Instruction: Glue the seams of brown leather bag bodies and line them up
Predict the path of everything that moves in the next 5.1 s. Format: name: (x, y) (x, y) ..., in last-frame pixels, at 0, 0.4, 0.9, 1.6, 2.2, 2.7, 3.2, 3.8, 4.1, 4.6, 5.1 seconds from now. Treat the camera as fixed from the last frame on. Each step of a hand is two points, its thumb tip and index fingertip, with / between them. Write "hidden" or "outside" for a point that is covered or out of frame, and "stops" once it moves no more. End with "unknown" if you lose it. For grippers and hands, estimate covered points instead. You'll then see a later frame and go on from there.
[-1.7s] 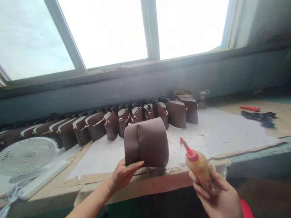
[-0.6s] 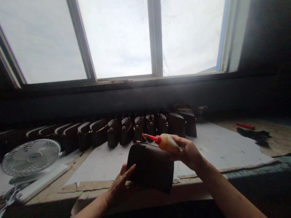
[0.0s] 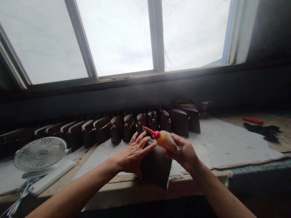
brown leather bag body: (156, 163) (150, 162) (146, 169) (145, 174) stops
glue bottle with red nozzle: (166, 141) (180, 141) (205, 178) (192, 185) (193, 185) (188, 182) (192, 185) (192, 185) (191, 186) (189, 188) (193, 201)
left hand: (142, 174)/(156, 143) (136, 174)/(148, 147) (130, 177)/(139, 156) (127, 178)/(137, 161) (129, 178)/(138, 162) (129, 178)/(139, 162) (129, 179)/(139, 165) (129, 180)/(139, 165) (129, 181)/(139, 166) (129, 182)/(139, 166) (127, 181)/(136, 171)
right hand: (170, 135)/(163, 136) (183, 137)/(180, 136) (210, 169)/(209, 174) (193, 186)/(192, 175) (194, 186)/(192, 176) (192, 184)/(190, 175) (193, 186)/(191, 177) (193, 189)/(190, 178) (193, 189)/(191, 179) (192, 190)/(189, 181) (193, 196)/(191, 185)

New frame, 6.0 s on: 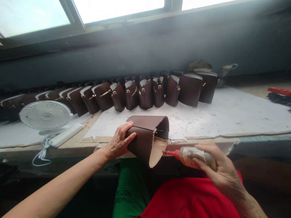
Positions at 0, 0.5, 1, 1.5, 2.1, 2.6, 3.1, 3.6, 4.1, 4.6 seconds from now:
brown leather bag body: (147, 138) (146, 136) (146, 137) (145, 140) (144, 139) (143, 138) (144, 137) (143, 141) (144, 142) (144, 143)
glue bottle with red nozzle: (195, 158) (194, 155) (195, 164) (195, 165) (194, 167) (192, 172) (190, 163) (190, 163) (189, 172) (190, 169)
left hand: (133, 142)/(135, 133) (136, 147)/(135, 132) (133, 144)/(133, 135) (132, 148)/(132, 143) (131, 152)/(130, 146) (132, 151)/(131, 146) (137, 149)/(128, 139) (129, 145)/(126, 140) (131, 146)/(126, 139) (131, 147)/(128, 137)
right hand: (195, 154)/(196, 147) (196, 156)/(197, 148) (196, 161)/(196, 152) (196, 165)/(197, 156) (196, 169)/(196, 160) (194, 171)/(195, 162) (192, 163)/(194, 155) (192, 163)/(193, 155) (191, 169)/(192, 160) (192, 170)/(193, 161)

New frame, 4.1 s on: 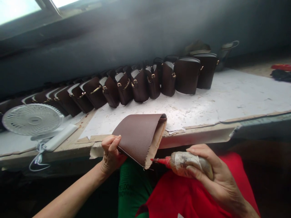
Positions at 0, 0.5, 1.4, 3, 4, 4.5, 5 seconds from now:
brown leather bag body: (140, 137) (140, 139) (143, 142) (144, 139) (145, 139) (146, 138) (141, 142)
glue bottle with red nozzle: (188, 165) (189, 162) (192, 171) (211, 174) (195, 177) (204, 170) (211, 170)
left hand: (127, 143)/(119, 137) (127, 143)/(120, 134) (127, 146)/(124, 139) (128, 145)/(132, 139) (130, 146)/(134, 139) (135, 162)/(146, 136) (152, 118)/(148, 114)
right hand: (190, 161)/(190, 152) (191, 162)/(192, 153) (191, 166)/(191, 159) (207, 168)/(208, 161) (194, 168)/(194, 161) (205, 164)/(204, 159) unknown

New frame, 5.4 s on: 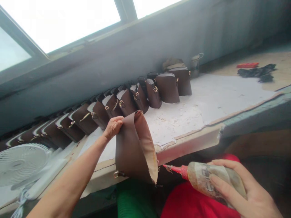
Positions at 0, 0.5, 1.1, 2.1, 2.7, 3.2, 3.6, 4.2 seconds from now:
brown leather bag body: (135, 150) (124, 147) (122, 165) (125, 160) (126, 160) (126, 158) stops
glue bottle with red nozzle: (213, 182) (215, 176) (185, 171) (178, 177) (176, 179) (180, 172) (178, 165) (182, 167)
left hand: (123, 120)/(123, 126) (103, 150)/(104, 129) (109, 182)/(105, 143) (117, 167)/(109, 135) (118, 169)/(109, 134) (120, 168)/(108, 133) (121, 167)/(109, 133) (120, 164)/(109, 133)
right hand: (212, 173)/(213, 168) (213, 169)/(216, 163) (185, 167)/(188, 161) (179, 171)/(179, 164) (179, 177)/(177, 168) (181, 170)/(180, 161) (181, 166)/(179, 157) (183, 167)/(181, 158)

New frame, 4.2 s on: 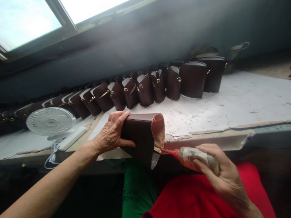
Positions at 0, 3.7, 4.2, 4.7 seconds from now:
brown leather bag body: (142, 137) (234, 76) (229, 77) (229, 68)
left hand: (134, 143)/(131, 111) (233, 61)/(243, 62) (234, 67)/(244, 60) (270, 142)/(264, 135)

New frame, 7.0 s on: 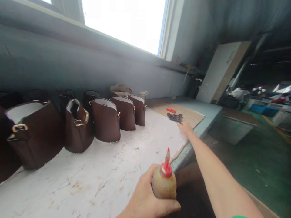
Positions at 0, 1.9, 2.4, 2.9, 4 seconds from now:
glue bottle with red nozzle: (165, 181) hidden hidden outside outside

